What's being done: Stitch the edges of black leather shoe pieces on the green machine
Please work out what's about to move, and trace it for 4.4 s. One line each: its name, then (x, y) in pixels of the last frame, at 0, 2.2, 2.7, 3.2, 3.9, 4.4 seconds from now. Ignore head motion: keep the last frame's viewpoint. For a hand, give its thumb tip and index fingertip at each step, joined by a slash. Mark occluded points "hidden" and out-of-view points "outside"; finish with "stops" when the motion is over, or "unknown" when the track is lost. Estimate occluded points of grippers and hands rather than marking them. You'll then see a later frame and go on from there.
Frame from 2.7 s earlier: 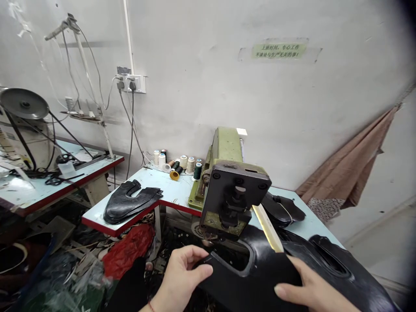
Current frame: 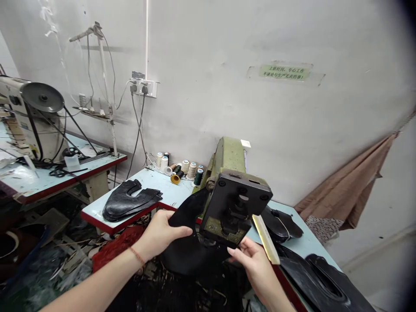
black U-shaped leather shoe piece: (188, 251) (124, 202) stops
black U-shaped leather shoe piece: (322, 293) (247, 294) (240, 270) (210, 259) (208, 272) (190, 255)
left hand: (192, 231)/(186, 230) (206, 266)/(198, 265) (203, 247)/(195, 256) (183, 223)/(178, 228) (209, 248)/(208, 249) (194, 236)/(188, 234)

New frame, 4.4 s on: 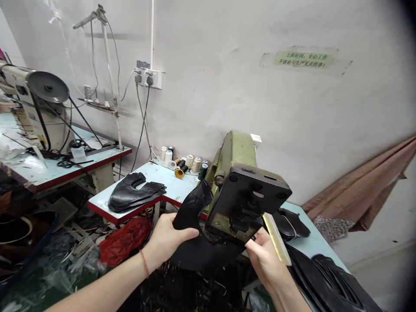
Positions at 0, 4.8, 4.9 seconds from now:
black U-shaped leather shoe piece: (195, 250) (131, 195) (131, 195)
black U-shaped leather shoe piece: (328, 293) (195, 243) (193, 243)
left hand: (200, 232)/(193, 229) (197, 225)/(190, 223) (196, 224)/(189, 222)
right hand: (240, 234)/(238, 220) (238, 245)/(241, 244) (237, 246)/(239, 246)

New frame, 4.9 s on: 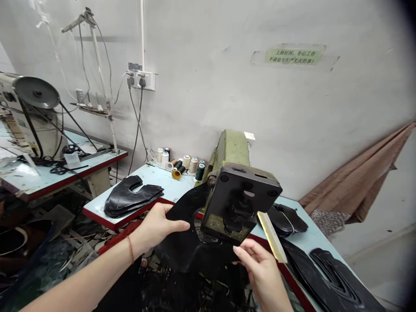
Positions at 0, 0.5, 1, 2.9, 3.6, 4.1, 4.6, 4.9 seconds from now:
black U-shaped leather shoe piece: (184, 247) (159, 239) hidden (124, 198) stops
black U-shaped leather shoe piece: (332, 293) (332, 293) outside (259, 293) (230, 258) (209, 257) (206, 265) (208, 266)
left hand: (192, 225)/(185, 224) (171, 219)/(166, 218) unknown
right hand: (234, 245)/(236, 245) (213, 254)/(213, 257) (303, 282)/(306, 273) unknown

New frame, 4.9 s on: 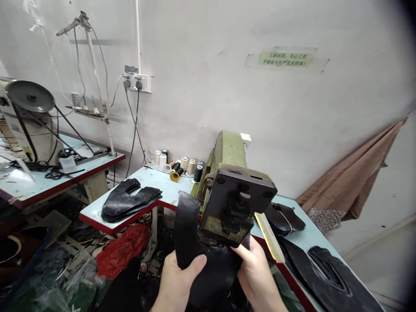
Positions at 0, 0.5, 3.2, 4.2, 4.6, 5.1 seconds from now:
black U-shaped leather shoe piece: (208, 269) (207, 269) (122, 203) stops
black U-shaped leather shoe piece: (328, 290) (328, 290) (257, 294) (211, 259) (210, 268) (201, 264)
left hand: (206, 255)/(204, 249) (202, 248)/(202, 248) (209, 268)/(201, 267) (182, 220)/(177, 218) (212, 256)/(211, 252) (199, 245)/(195, 242)
right hand: (229, 233)/(231, 213) (226, 232)/(228, 207) (268, 277)/(265, 274) unknown

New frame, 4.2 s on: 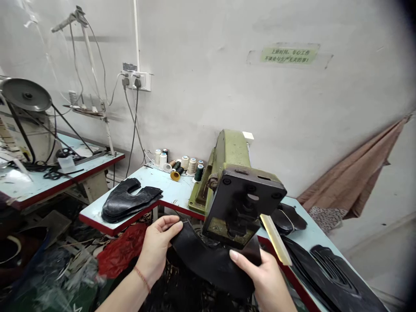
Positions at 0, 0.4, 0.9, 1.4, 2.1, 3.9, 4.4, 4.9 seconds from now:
black U-shaped leather shoe piece: (214, 263) (214, 272) (205, 268) (189, 255) (157, 253) (118, 203) stops
black U-shaped leather shoe piece: (332, 290) (332, 290) (332, 290) (332, 290) (332, 290) (256, 287) (244, 270) (211, 264)
left hand: (184, 221)/(178, 219) (215, 258)/(214, 254) (201, 247)/(197, 243) (194, 233)/(187, 230) (169, 231)/(166, 230) (214, 264)/(202, 264) (202, 245)/(193, 253) (182, 222)/(178, 221)

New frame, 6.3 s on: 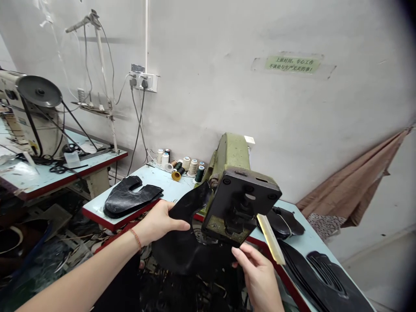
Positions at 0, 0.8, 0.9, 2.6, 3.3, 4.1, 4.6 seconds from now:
black U-shaped leather shoe piece: (182, 247) (141, 215) (131, 193) (124, 200) stops
black U-shaped leather shoe piece: (325, 293) (325, 293) (325, 293) (239, 298) (248, 268) (236, 261) (210, 257)
left hand: (190, 228)/(187, 223) (150, 198)/(147, 198) (139, 184)/(135, 186) (210, 264)/(200, 264) (217, 255)/(201, 262) (200, 242)/(188, 250) (185, 216)/(176, 211)
right hand: (232, 248)/(233, 247) (235, 261)/(233, 257) (273, 272)/(276, 265) (256, 283)/(250, 275) (254, 241)/(263, 244) (246, 233)/(264, 233) (229, 240)/(226, 229)

